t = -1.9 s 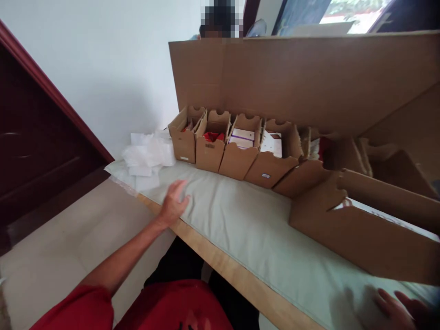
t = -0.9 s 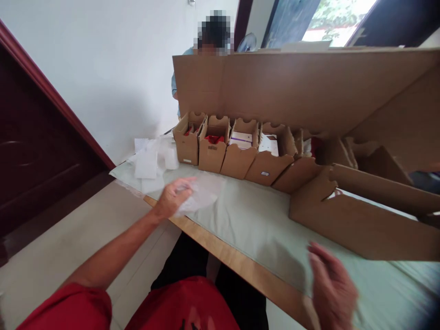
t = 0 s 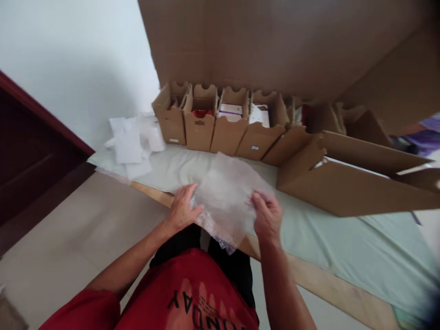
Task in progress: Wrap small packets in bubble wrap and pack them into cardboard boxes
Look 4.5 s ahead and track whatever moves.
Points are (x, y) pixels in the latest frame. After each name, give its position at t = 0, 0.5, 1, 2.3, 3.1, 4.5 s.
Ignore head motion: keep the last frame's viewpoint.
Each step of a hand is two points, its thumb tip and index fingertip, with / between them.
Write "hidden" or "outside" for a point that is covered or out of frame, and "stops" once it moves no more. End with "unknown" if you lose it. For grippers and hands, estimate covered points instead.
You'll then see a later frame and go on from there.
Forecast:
large bubble wrap sheet: (228, 200) (249, 201) (230, 193) stops
folded bubble wrap sheet: (128, 144) (128, 144) (128, 145) (223, 234) (225, 219) (220, 226)
left hand: (199, 205)/(198, 185) (220, 195)/(220, 199) (120, 149)/(116, 147) (197, 232)/(194, 233) (195, 203)/(188, 205) (185, 212)/(188, 194)
right hand: (252, 193)/(252, 192) (245, 166)/(247, 171) (241, 191)/(240, 186) (251, 220)/(245, 220) (263, 230)/(260, 229) (268, 244)/(260, 240)

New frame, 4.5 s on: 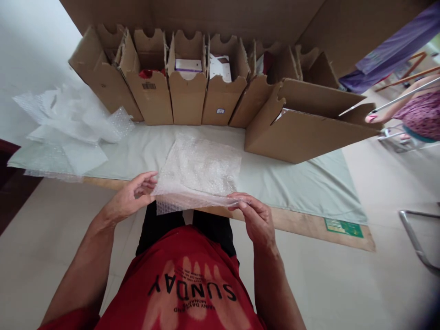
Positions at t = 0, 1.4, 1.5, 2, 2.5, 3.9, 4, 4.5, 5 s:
large bubble wrap sheet: (203, 165) (203, 165) (203, 165) (207, 168) (207, 170) (207, 172) stops
folded bubble wrap sheet: (194, 199) (209, 157) (206, 159) (209, 162) (209, 167) (211, 171) (213, 172) (210, 172) hidden
left hand: (156, 195)/(158, 175) (180, 143)/(181, 143) (182, 143)/(182, 143) (182, 156)/(178, 142) (192, 175)/(196, 167) (197, 189)/(199, 188) (190, 190)/(197, 186) (177, 184)/(177, 184) (176, 175)/(175, 177)
right hand: (240, 203)/(233, 201) (234, 163)/(234, 167) (231, 163)/(231, 166) (231, 167)/(239, 156) (229, 174)/(243, 160) (226, 188)/(220, 186) (229, 189)/(224, 189) (235, 185)/(236, 190) (237, 176)/(236, 180)

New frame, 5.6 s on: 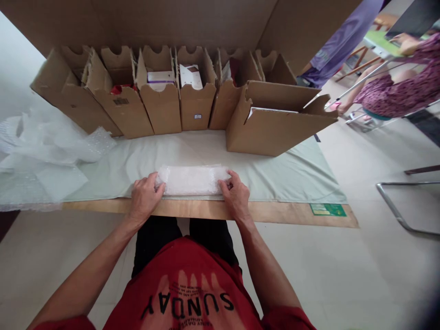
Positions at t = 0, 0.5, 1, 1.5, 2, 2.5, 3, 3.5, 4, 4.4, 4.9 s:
large bubble wrap sheet: (192, 181) (191, 181) (192, 184) (202, 182) (196, 181) (191, 178) (192, 172) (192, 171) (193, 169) (195, 179) (196, 178)
left hand: (162, 182)/(159, 175) (181, 196)/(185, 185) (175, 193)/(179, 184) (175, 170)/(188, 166) (185, 215)/(196, 202) (184, 204)/(193, 198) (183, 192)/(183, 193) (182, 182)/(180, 168) (180, 182)/(181, 169) (184, 196)/(187, 189) (187, 181)/(186, 180)
right hand: (220, 181)/(225, 172) (221, 180)/(226, 169) (215, 180)/(220, 168) (224, 199)/(228, 187) (205, 205)/(211, 194) (210, 209)/(215, 180) (199, 190)/(200, 195) (204, 183)/(206, 167) (196, 194)/(184, 187) (195, 191)/(188, 192) (201, 187)/(200, 180)

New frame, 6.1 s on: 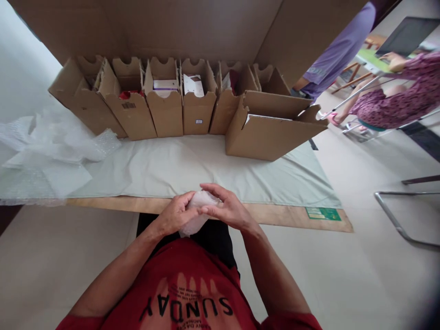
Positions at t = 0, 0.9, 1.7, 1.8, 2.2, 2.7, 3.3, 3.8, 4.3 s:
large bubble wrap sheet: (198, 210) (256, 181) (324, 115) (326, 118) (310, 124) hidden hidden (309, 125) (304, 143)
cardboard box with white Super Meal carton: (270, 126) (270, 126) (270, 126) (270, 126) (270, 126) (270, 126) (270, 126) (276, 128) (267, 140)
left hand: (204, 207)/(204, 204) (233, 188)/(236, 171) (263, 127)/(267, 130) (263, 126)/(267, 130) (262, 126)/(265, 131) (261, 125)/(264, 129) (261, 123)/(264, 128) (252, 136)/(236, 114) (239, 150)/(229, 136)
right hand: (201, 209)/(199, 187) (277, 178)/(277, 178) (322, 112)/(334, 106) (326, 112)/(339, 106) (312, 124)/(317, 118) (298, 130)/(301, 123) (302, 124)/(307, 118) (321, 144)/(322, 129) (301, 151)/(299, 139)

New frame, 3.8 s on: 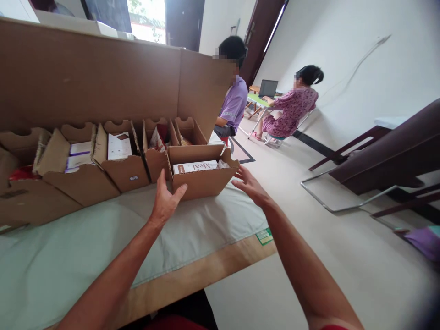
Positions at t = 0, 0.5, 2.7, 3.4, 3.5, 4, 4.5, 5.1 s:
large bubble wrap sheet: (223, 164) (220, 185) hidden hidden hidden hidden hidden hidden
cardboard box with white Super Meal carton: (200, 171) (192, 189) (233, 183) (221, 149) (220, 146) (216, 145) stops
cardboard box with red-orange snack packet: (190, 132) (190, 132) (190, 132) (190, 132) (190, 132) (192, 147) (145, 247) (165, 208)
left hand: (180, 185)/(161, 166) (165, 209)/(158, 192) (218, 214)/(210, 195) (218, 180)/(209, 162) (215, 185)/(208, 166) (186, 229)/(189, 214) unknown
right hand: (234, 180)/(233, 164) (218, 196)/(217, 180) (252, 188)/(239, 182) (241, 150)/(228, 150) (240, 152)/(229, 154) (197, 154)/(194, 150) (153, 292)/(145, 290) (200, 193)/(192, 186)

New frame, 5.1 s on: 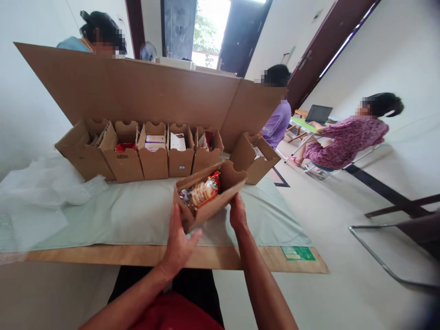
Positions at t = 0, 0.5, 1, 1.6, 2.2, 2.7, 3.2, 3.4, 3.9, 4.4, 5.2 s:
cardboard box with red-orange snack packet: (208, 193) (200, 178) (205, 174) (206, 173) (195, 177) stops
long bubble wrap strip: hidden hidden (86, 186) (79, 192) (137, 221) (145, 217) (175, 224) (176, 224) (190, 229) (178, 234) (171, 238)
left hand: (197, 226)/(180, 201) (177, 195)/(174, 179) (171, 195)/(167, 180) (93, 184)/(94, 181) (138, 243)/(138, 232) (103, 214)/(106, 216) (119, 219)/(119, 205) (135, 213)/(138, 199) (159, 217)/(163, 217) (191, 228)/(191, 232) (194, 243)/(191, 219)
right hand: (237, 191)/(229, 185) (217, 195)/(217, 188) (212, 198)/(215, 193) (213, 200)/(217, 195) (198, 218)/(199, 214) (182, 217)/(183, 210) (219, 221)/(219, 222) (221, 218)/(221, 219) (227, 234)/(227, 234) (222, 235)/(217, 231) (206, 227)/(207, 227)

